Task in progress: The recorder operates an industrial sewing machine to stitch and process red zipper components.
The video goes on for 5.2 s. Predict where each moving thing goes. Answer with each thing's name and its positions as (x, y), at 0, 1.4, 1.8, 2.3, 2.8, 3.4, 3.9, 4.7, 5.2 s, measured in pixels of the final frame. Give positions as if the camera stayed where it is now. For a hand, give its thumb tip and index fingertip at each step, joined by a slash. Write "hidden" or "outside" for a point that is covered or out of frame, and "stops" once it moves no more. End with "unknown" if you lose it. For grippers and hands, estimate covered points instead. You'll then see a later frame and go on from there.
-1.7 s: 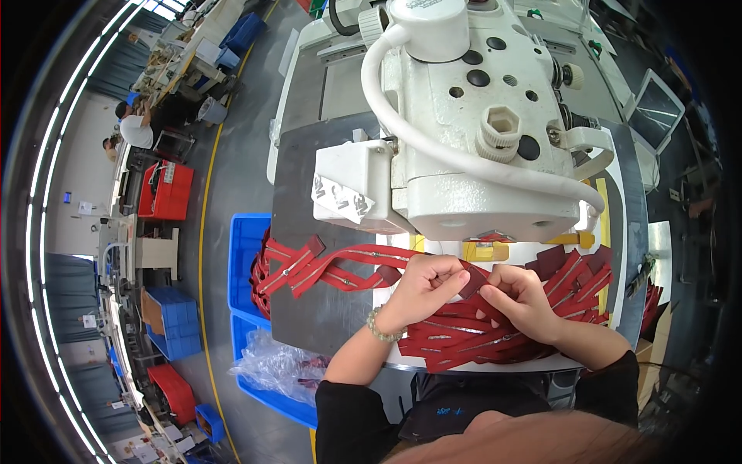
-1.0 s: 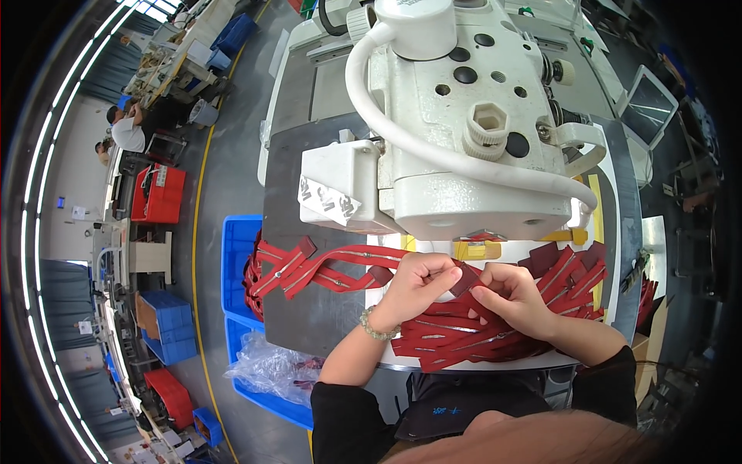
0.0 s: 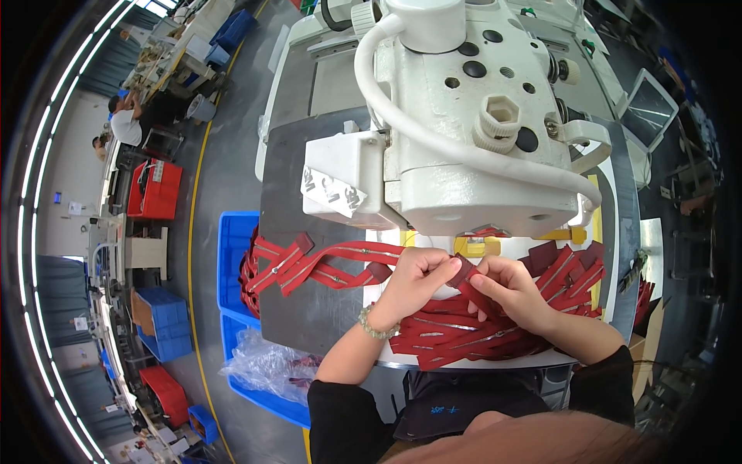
red zipper with dark red end tab: (479, 297) (495, 307) (489, 308) (483, 331) (512, 333) (520, 330) (445, 353) (406, 354) (406, 354)
red zipper with dark red end tab: (347, 249) (347, 249) (347, 249) (347, 249) (347, 249) (347, 249) (354, 243) (354, 230) (334, 230)
left hand: (457, 260)/(449, 282) (456, 246)/(454, 268) (457, 247)/(465, 270) (471, 266)/(466, 288) (472, 288)/(479, 276) (474, 285)/(475, 274) (366, 249)/(363, 228) (385, 278)/(353, 228) (344, 209)/(342, 189)
right hand: (474, 279)/(474, 291) (562, 322)/(540, 290) (550, 352)/(521, 303) (482, 298)/(484, 279) (485, 292)/(488, 281) (487, 290)/(488, 286) (434, 361)/(419, 309) (435, 375)/(410, 361) (448, 347)/(424, 332)

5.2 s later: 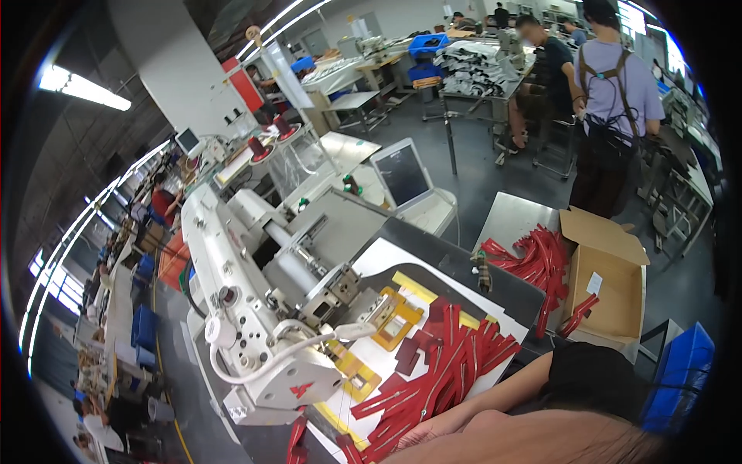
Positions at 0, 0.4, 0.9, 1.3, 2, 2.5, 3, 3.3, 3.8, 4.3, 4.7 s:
dark red folded tab: hidden hidden hidden hidden (410, 357) (409, 362) (402, 372) (388, 374) (383, 386) (395, 393) (390, 389)
left hand: (292, 427)/(281, 417) (298, 409)/(289, 400) (314, 395)/(306, 388) (327, 412)/(317, 407) (386, 395)/(379, 384) (389, 425)/(366, 400) (363, 430)/(341, 411) (384, 394)/(373, 374) (392, 401)/(387, 389) (402, 403)/(394, 394) (390, 393)/(388, 393)
right hand: (411, 447)/(393, 453) (409, 425)/(390, 428) (413, 416)/(394, 418) (421, 426)/(401, 429) (425, 356)/(406, 345) (418, 365)/(402, 354) (414, 382)/(397, 370) (400, 375)/(391, 368) (395, 385)/(398, 383) (391, 388)/(394, 389) (388, 385)/(390, 384)

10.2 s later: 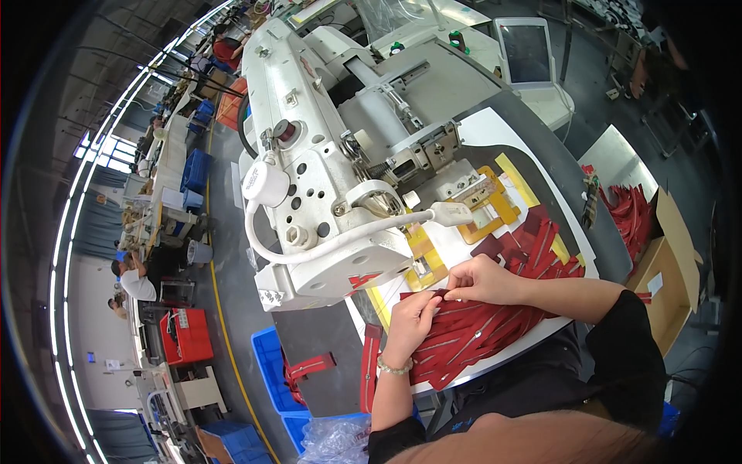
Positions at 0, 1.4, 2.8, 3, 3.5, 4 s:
dark red folded tab: (441, 295) (419, 273) stops
left hand: (438, 297)/(435, 301) (430, 293)/(427, 280) (413, 297)/(416, 285) (412, 297)/(417, 286) (426, 304)/(431, 296) (482, 345)/(470, 330)
right hand: (449, 296)/(452, 294) (441, 270)/(435, 267) (454, 270)/(432, 269) (454, 270)/(430, 269) (455, 274)/(436, 269) (500, 332)/(492, 317)

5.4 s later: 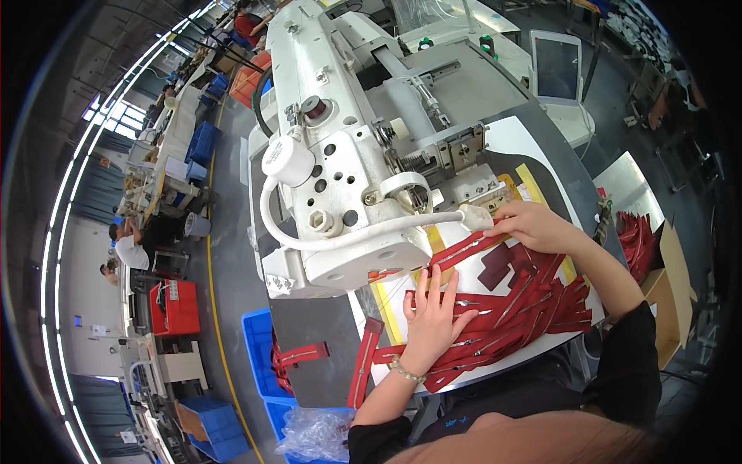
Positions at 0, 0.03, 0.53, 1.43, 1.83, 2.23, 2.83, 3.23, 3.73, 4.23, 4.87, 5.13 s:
red zipper with metal teeth: (468, 247) (468, 247) (480, 242) (509, 222) (515, 221) (518, 223) (519, 223) (523, 225) (519, 223) (522, 224) (523, 221) (526, 218)
left hand: (476, 310)/(455, 275) (476, 310)/(455, 274) (476, 309)/(454, 273) (474, 315)/(464, 287) (477, 320)/(464, 288) (478, 324)/(465, 290) (477, 327)/(465, 294) stops
right hand: (510, 232)/(489, 232) (511, 232)/(490, 232) (540, 216)/(517, 218) (477, 256)/(458, 254) (482, 259)/(463, 254) (485, 260)/(465, 255) (482, 263)/(461, 257) (484, 266)/(463, 256) (481, 265)/(463, 257) (484, 267)/(463, 258) (474, 276)/(459, 273) (473, 275)/(457, 269)

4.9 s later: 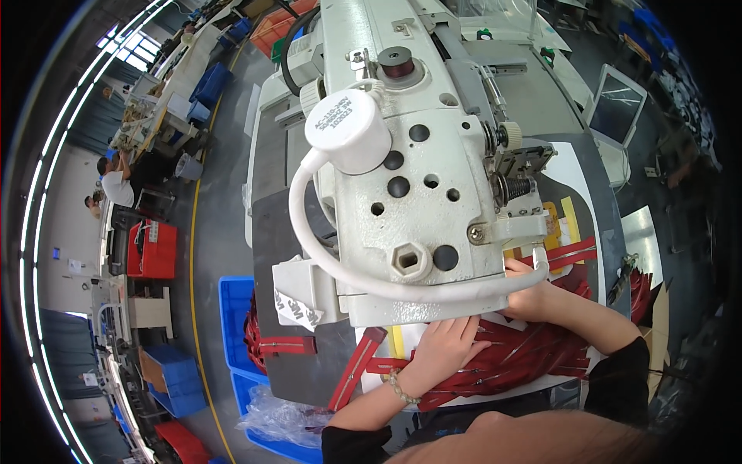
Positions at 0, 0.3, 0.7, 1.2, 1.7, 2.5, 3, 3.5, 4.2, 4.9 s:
red zipper with metal teeth: (554, 256) (560, 256) (569, 254) (578, 251) (575, 249) (549, 260) (545, 260) stops
left hand: (486, 343)/(476, 310) (487, 341)/(478, 310) (486, 341)/(480, 311) (487, 342)/(479, 311) (488, 338)/(480, 307) (444, 316)/(448, 295) (431, 323)/(440, 302) (431, 311)/(442, 289) stops
right hand: (489, 298)/(476, 292) (490, 298)/(477, 290) (507, 286)/(494, 281) (512, 284)/(498, 279) (510, 285)/(493, 278) (482, 306)/(472, 294) (481, 304)/(471, 288) (487, 297)/(473, 290) (485, 298)/(476, 289) (468, 303)/(463, 292)

